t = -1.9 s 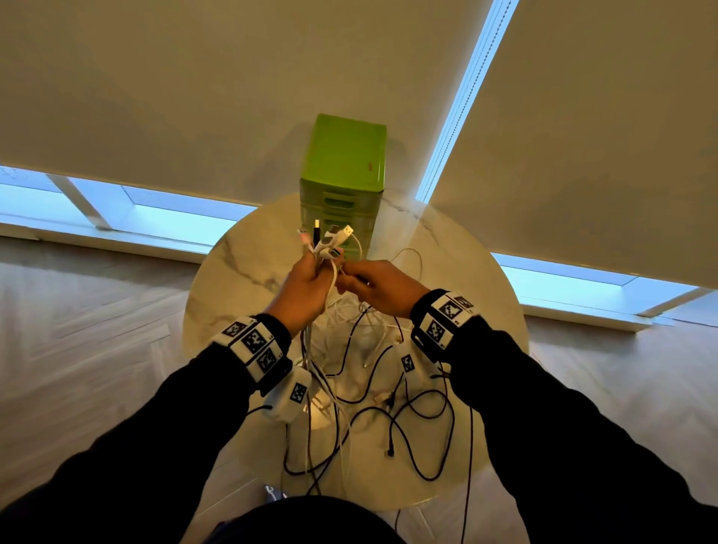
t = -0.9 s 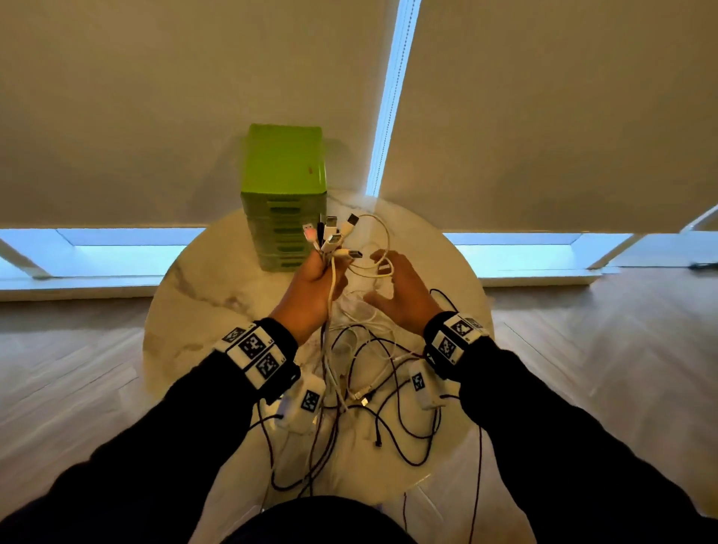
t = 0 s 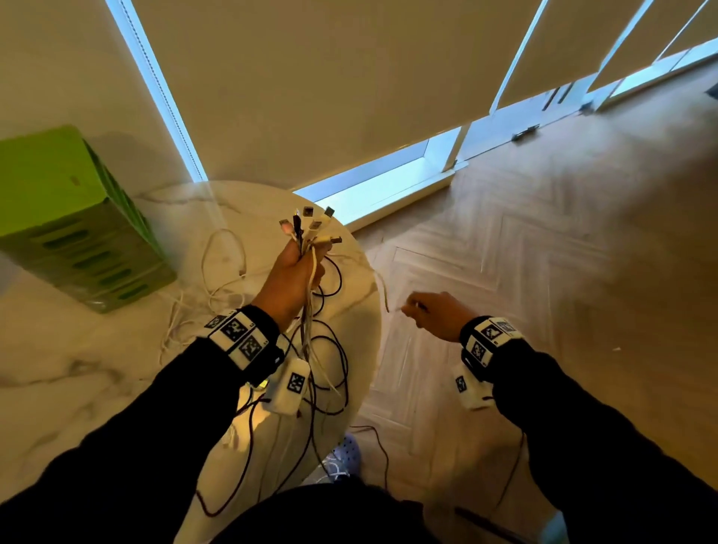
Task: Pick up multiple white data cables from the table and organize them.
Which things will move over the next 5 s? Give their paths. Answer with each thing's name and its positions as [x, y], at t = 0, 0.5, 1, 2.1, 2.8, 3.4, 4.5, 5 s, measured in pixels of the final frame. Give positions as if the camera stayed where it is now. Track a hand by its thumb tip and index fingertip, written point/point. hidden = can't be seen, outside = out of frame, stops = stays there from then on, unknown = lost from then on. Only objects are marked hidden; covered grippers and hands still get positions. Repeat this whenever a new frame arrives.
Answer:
bundle of data cables: [310, 249] [350, 273] [355, 259] [308, 263] [292, 278] [197, 278] [190, 324] [191, 332]
white data cable: [379, 283] [410, 304] [388, 290] [393, 312] hidden hidden hidden hidden
white data cable: [213, 245] [213, 245] [213, 245] [213, 245] [213, 245] [213, 245] [213, 245] [204, 277]
left hand: [325, 242]/[331, 241] [356, 280]/[369, 277] [365, 270]/[372, 265] [310, 249]/[323, 250] [268, 225]/[263, 245] [118, 179]/[98, 196] [169, 274]/[152, 279] [169, 285]/[158, 293]
right hand: [405, 304]/[410, 316] [414, 319]/[396, 289] [391, 286]/[386, 290] [417, 348]/[420, 314] [343, 316]/[361, 319] [278, 361]/[298, 355] [252, 268]/[240, 269] [204, 235]/[206, 233]

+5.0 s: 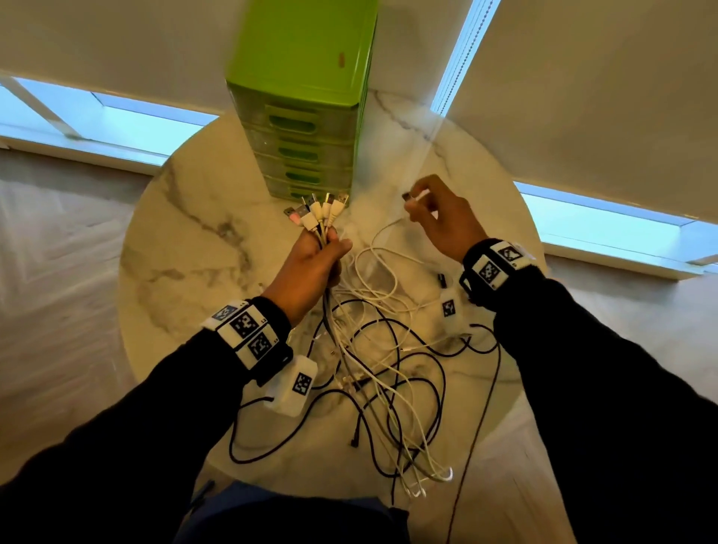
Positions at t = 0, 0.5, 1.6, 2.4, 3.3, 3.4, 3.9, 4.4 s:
bundle of data cables: [330, 308] [314, 326] [244, 315] [267, 283] [186, 222] [193, 218] [186, 281] [111, 316]
white data cable: [376, 241] [341, 291] [315, 341] [278, 293] [256, 175] [242, 195] [244, 260] [232, 227]
left hand: [344, 242]/[331, 247] [327, 247]/[313, 274] [171, 197]/[204, 235] [249, 215]/[277, 255] [197, 205]/[230, 231] [196, 202]/[244, 223] [159, 168]/[161, 202] [73, 179]/[100, 196]
right hand: [411, 202]/[414, 199] [345, 284]/[351, 285] [348, 360]/[364, 394] [263, 306]/[272, 307] [286, 179]/[294, 224] [245, 202]/[251, 233] [269, 275]/[287, 297] [306, 204]/[314, 227]

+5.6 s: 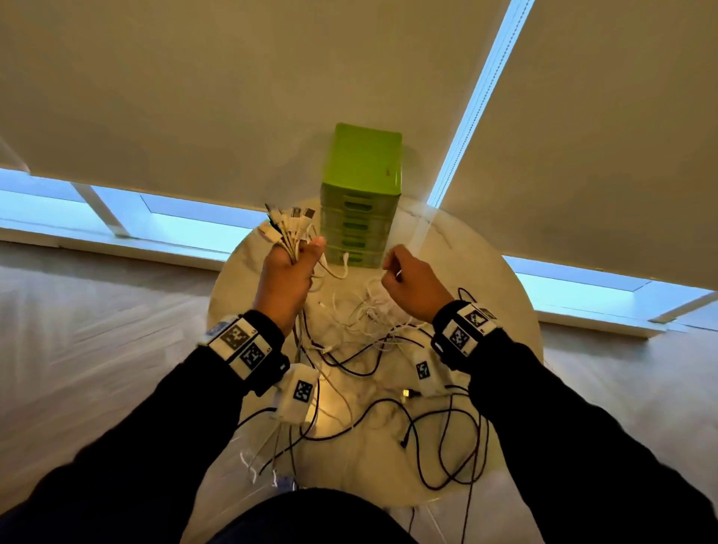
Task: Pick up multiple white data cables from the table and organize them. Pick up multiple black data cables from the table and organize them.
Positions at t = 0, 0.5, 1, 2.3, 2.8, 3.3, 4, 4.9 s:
bundle of data cables: [294, 249] [443, 273] [581, 419] [585, 408] [589, 405] [557, 399] [630, 400] [697, 399]
white data cable: [339, 274] [482, 289] [591, 479] [672, 427] hidden hidden hidden hidden
left hand: [318, 237]/[319, 250] [463, 262]/[465, 285] [611, 375]/[621, 376] [638, 357]/[643, 380] [634, 354]/[635, 389] [611, 340]/[591, 365] [670, 389]/[649, 406] outside/[717, 416]
right hand: [384, 277]/[386, 271] [496, 300]/[494, 309] [623, 452]/[608, 427] [682, 441]/[672, 444] [579, 482]/[601, 402] [564, 461]/[588, 475] [610, 399]/[603, 412] [638, 416]/[637, 441]

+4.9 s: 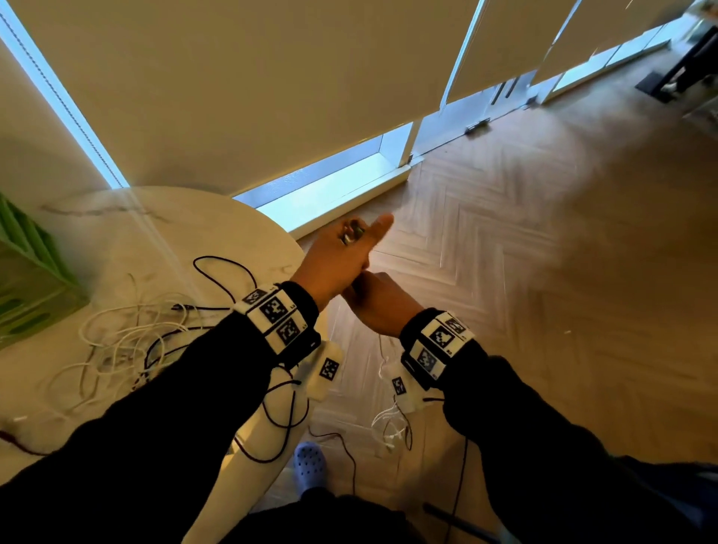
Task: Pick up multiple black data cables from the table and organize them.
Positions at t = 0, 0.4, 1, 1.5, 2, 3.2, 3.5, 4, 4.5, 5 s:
bundle of data cables: [355, 241] [361, 237] [354, 283] [403, 253] [416, 286] [65, 367] [78, 381] [85, 401] [76, 390] [9, 408]
white data cable: hidden hidden hidden hidden hidden [127, 333] [127, 333] [119, 330] outside outside
left hand: [389, 214]/[368, 246] [387, 235]/[396, 252] [375, 217]/[363, 257] [398, 325]/[406, 302] [392, 374]/[378, 353] [29, 291]/[39, 327] [28, 311]/[41, 342] [26, 335]/[38, 365] [27, 331]/[42, 347] outside
right hand: [340, 281]/[351, 300] [354, 253]/[355, 279] [353, 337]/[367, 318] [379, 271]/[394, 289] [406, 235]/[418, 261] [208, 423]/[192, 385] [226, 341]/[214, 343] [187, 339]/[189, 332] [41, 270]/[55, 266] [54, 347]/[69, 367]

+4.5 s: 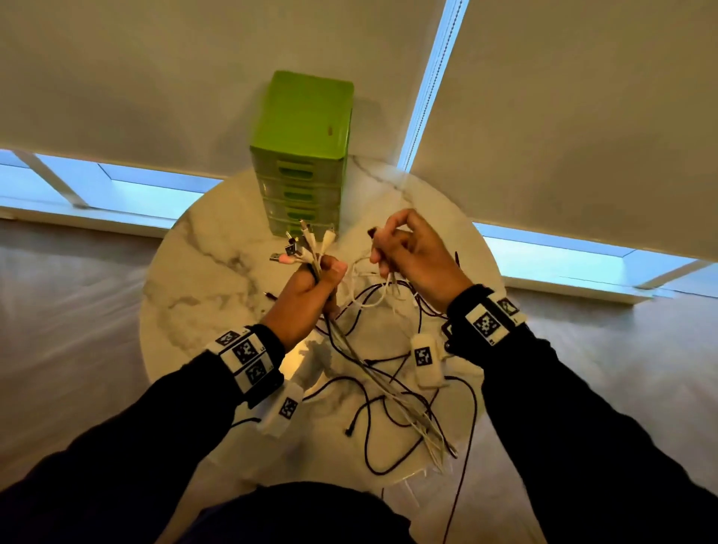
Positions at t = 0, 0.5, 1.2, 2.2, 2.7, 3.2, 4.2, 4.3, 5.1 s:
bundle of data cables: [333, 325] [301, 309] [292, 324] [203, 292] [270, 287] [204, 262] [218, 271] [196, 262] [382, 304]
white data cable: [370, 280] [323, 277] [285, 274] [278, 243] [258, 248] [268, 274] [287, 250] [268, 264] [437, 298]
left hand: [339, 264]/[337, 281] [301, 239]/[299, 255] [291, 243]/[289, 276] [188, 193]/[204, 221] [257, 218]/[282, 237] [165, 163]/[185, 192] [219, 176]/[210, 198] [185, 162]/[177, 184] [426, 241]/[409, 258]
right hand: [379, 234]/[387, 235] [341, 285]/[334, 302] [305, 279]/[306, 292] [338, 233]/[345, 261] [280, 258]/[279, 284] [331, 294]/[341, 313] [316, 294]/[335, 310] [337, 301]/[356, 321] [421, 298]/[423, 283]

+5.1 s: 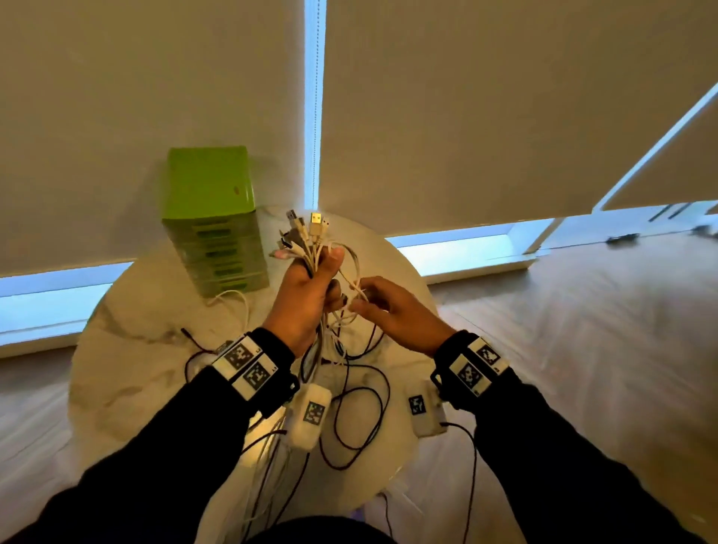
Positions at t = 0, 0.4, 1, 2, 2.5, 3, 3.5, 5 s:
bundle of data cables: [321, 314] [380, 329] [442, 357] [467, 355] [511, 333] [512, 347] [561, 352] [332, 299]
white data cable: [355, 286] [461, 284] [500, 339] [540, 344] hidden hidden hidden hidden
left hand: [340, 254]/[330, 270] [394, 254]/[409, 270] [463, 285]/[474, 305] [476, 289]/[491, 308] [541, 320]/[552, 333] [560, 352]/[555, 359] [522, 422]/[503, 412] [322, 241]/[312, 268]
right hand: [352, 302]/[351, 291] [486, 293]/[471, 300] [505, 346]/[496, 354] [556, 394]/[541, 395] [498, 351]/[494, 326] [493, 354]/[488, 376] [573, 357]/[580, 369] [364, 345]/[378, 356]

